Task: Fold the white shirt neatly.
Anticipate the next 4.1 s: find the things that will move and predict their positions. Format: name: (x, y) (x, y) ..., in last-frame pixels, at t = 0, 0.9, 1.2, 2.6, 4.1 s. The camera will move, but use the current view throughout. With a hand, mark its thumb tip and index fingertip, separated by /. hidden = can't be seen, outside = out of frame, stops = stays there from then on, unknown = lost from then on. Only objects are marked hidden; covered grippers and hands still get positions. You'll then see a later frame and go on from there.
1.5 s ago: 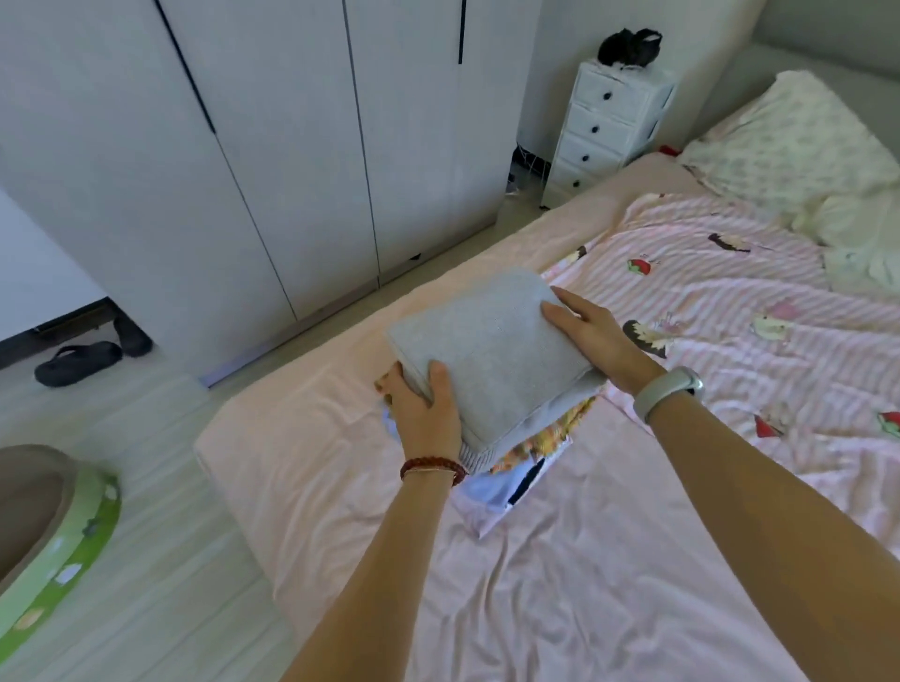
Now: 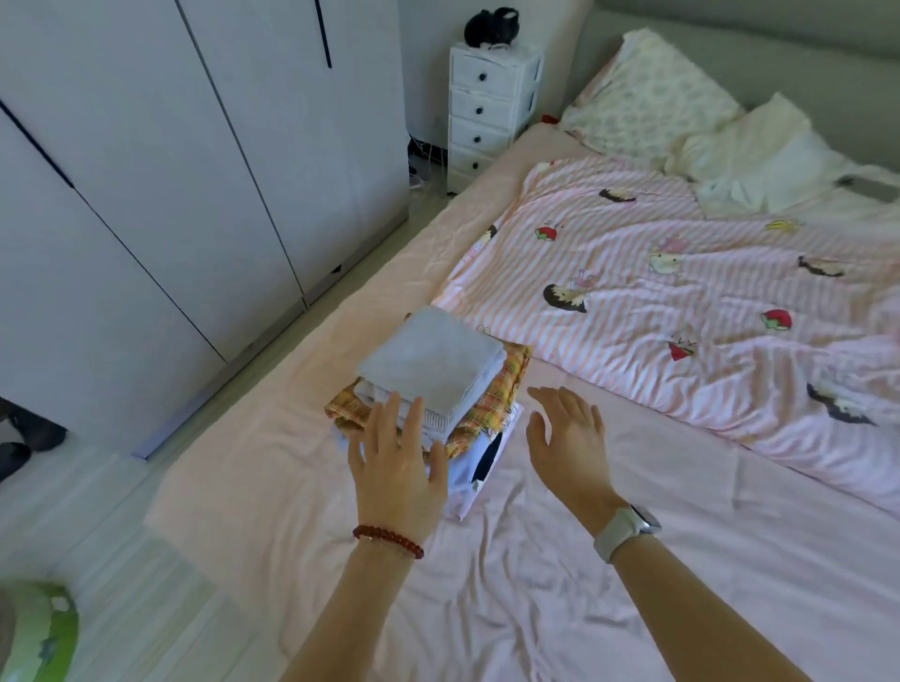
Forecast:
white button-up shirt: (752, 157) (752, 157) (752, 157) (752, 157) (736, 172)
left hand: (432, 450)/(415, 407) outside outside outside (785, 252)/(755, 247)

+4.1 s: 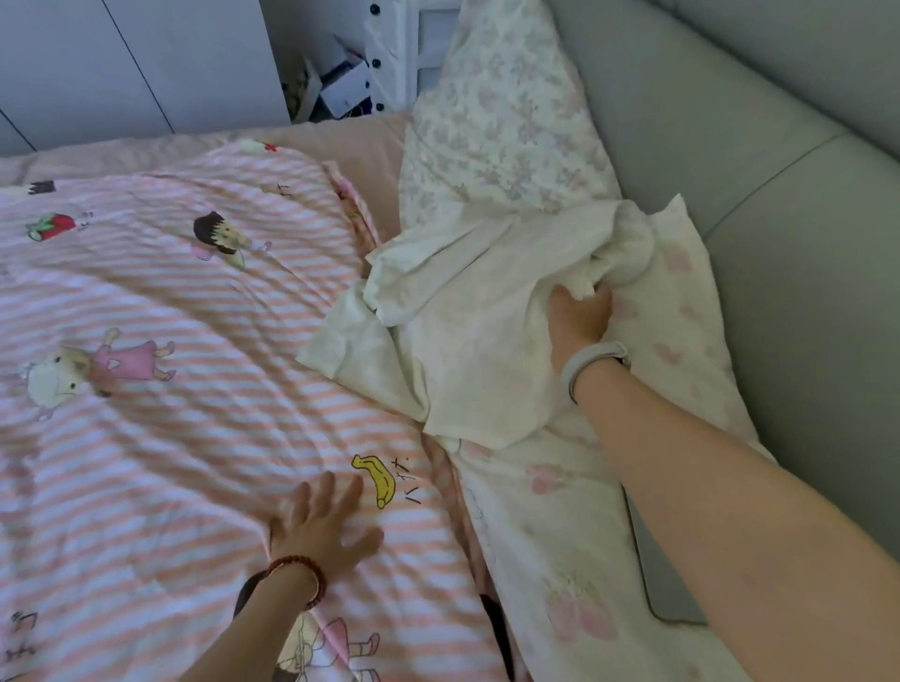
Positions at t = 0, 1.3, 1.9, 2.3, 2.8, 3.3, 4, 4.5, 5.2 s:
white button-up shirt: (478, 312) outside outside outside hidden hidden hidden hidden hidden

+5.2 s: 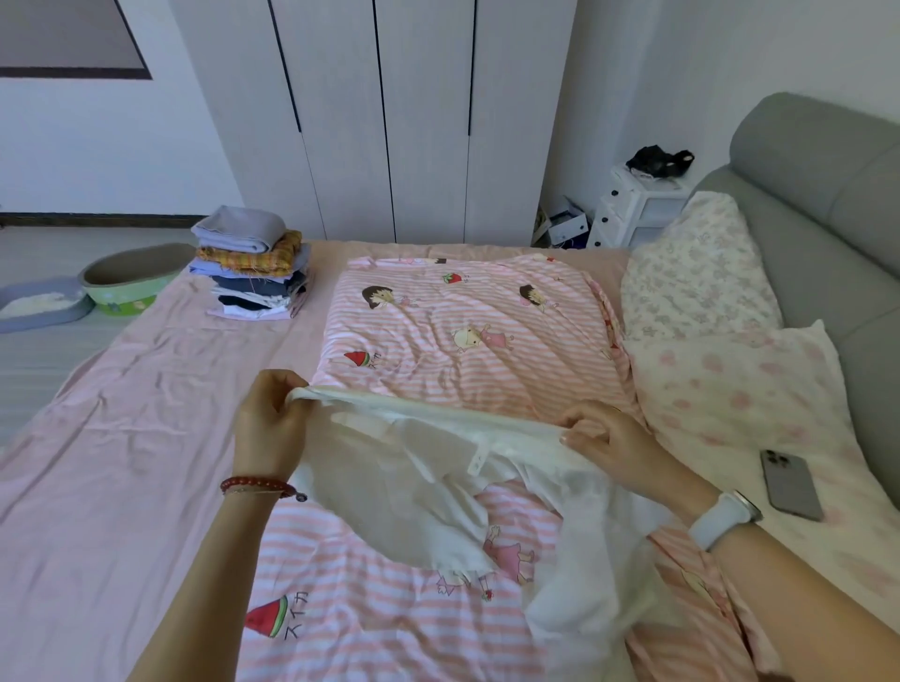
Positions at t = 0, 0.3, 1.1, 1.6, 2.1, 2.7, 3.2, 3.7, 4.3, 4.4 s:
white button-up shirt: (485, 478) (489, 535) (511, 621) (542, 622) outside (527, 562) (460, 481) (466, 507) (480, 522) (479, 519)
left hand: (302, 397)/(306, 386) (313, 443)/(318, 438) (326, 509)/(327, 521) (373, 563)/(370, 540) (249, 406)/(220, 402) (327, 282)/(327, 277) (437, 342)/(428, 335) (420, 571)/(401, 564) (490, 572)/(483, 560) (498, 568)/(488, 547)
right hand: (557, 439)/(553, 432) (577, 552)/(582, 496) (629, 560)/(622, 561) (682, 543)/(667, 547) outside (674, 230)/(637, 227) (481, 349)/(478, 328) (475, 568)/(471, 547) (582, 583)/(586, 596) (608, 565)/(606, 577)

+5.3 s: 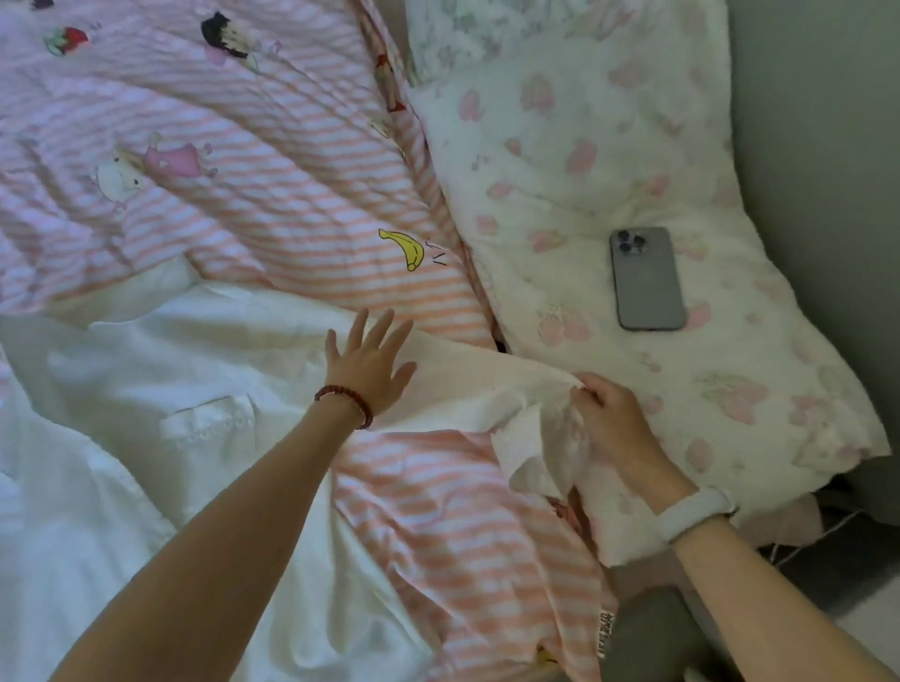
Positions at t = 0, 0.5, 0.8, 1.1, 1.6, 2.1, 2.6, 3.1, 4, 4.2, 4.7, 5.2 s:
white button-up shirt: (183, 478) (233, 420) (226, 430) (266, 397) (236, 445) (199, 556) (204, 590) (243, 564) (251, 555) (235, 568) (227, 559) (235, 565)
left hand: (410, 359)/(406, 316) (428, 289)/(416, 262) (458, 366)/(446, 334) (493, 332)/(482, 293) (402, 379)/(391, 345) (245, 641)/(213, 622) outside/(263, 662) outside outside outside outside outside
right hand: (575, 386)/(557, 399) (653, 300)/(665, 289) (573, 377)/(605, 343) (717, 234)/(712, 248) (519, 318)/(519, 274) (356, 613)/(373, 590) (483, 595)/(477, 591) (552, 609)/(553, 607) outside outside outside outside

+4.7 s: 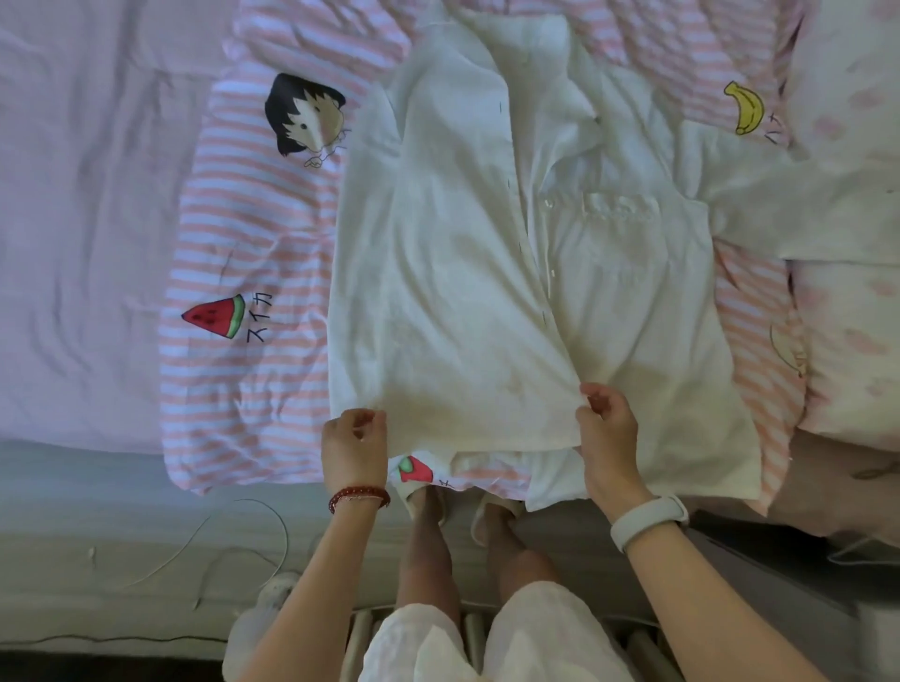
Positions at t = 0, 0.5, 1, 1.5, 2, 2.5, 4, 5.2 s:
white button-up shirt: (520, 267) (530, 273) (532, 270) (519, 279) (515, 243) (522, 246) (471, 206) (534, 230)
left hand: (379, 409)/(372, 410) (385, 428)/(379, 434) (375, 444)/(352, 416) (403, 235)/(391, 214) (394, 112)/(368, 111) (364, 141)/(353, 146) (210, 273)/(231, 241) (386, 103)/(377, 103)
right hand: (577, 411)/(577, 385) (612, 443)/(605, 433) (576, 445)/(572, 433) (544, 207)/(534, 200) (488, 95)/(498, 109) (492, 97)/(477, 83) (298, 234)/(284, 229) (474, 252)/(485, 255)

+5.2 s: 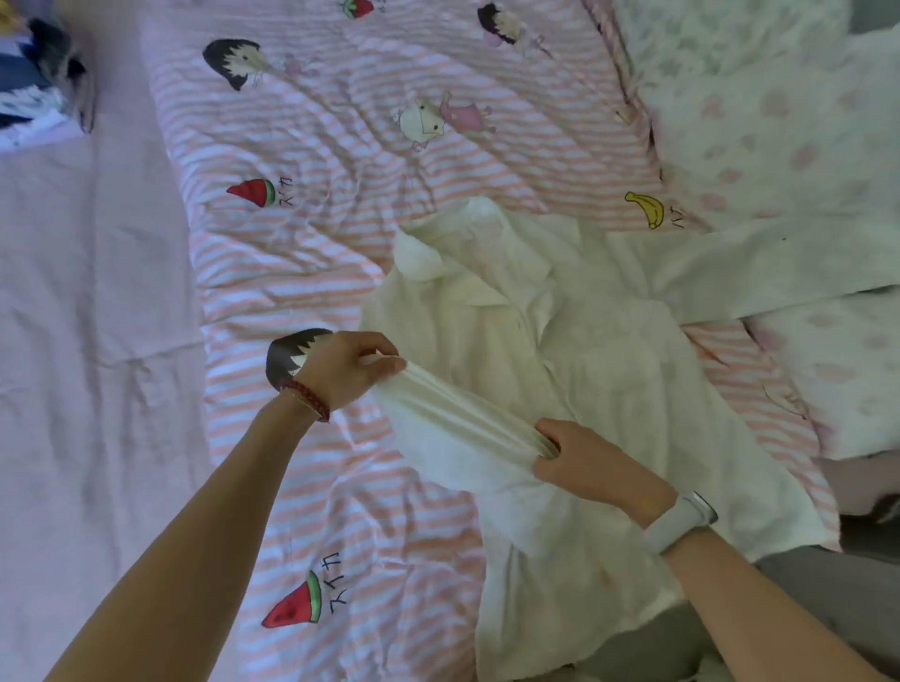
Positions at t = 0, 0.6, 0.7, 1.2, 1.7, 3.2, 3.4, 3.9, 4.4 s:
white button-up shirt: (570, 415) (557, 416) (556, 415) (541, 420) (542, 425) (583, 392) (560, 420) (536, 417) (536, 417)
left hand: (403, 360)/(398, 367) (409, 302)/(401, 305) (422, 295)/(413, 300) (504, 354)/(491, 311) (523, 379)/(506, 335) (608, 328)/(596, 344) (543, 466)/(554, 473) (470, 516)/(450, 502) (442, 330)/(392, 317)
right hand: (530, 458)/(543, 459) (639, 406)/(626, 402) (656, 389)/(646, 393) (749, 401)/(734, 415) (663, 427)/(652, 405) (704, 416)/(674, 402) (628, 551)/(604, 535) (610, 514)/(584, 491) (585, 286)/(572, 271)

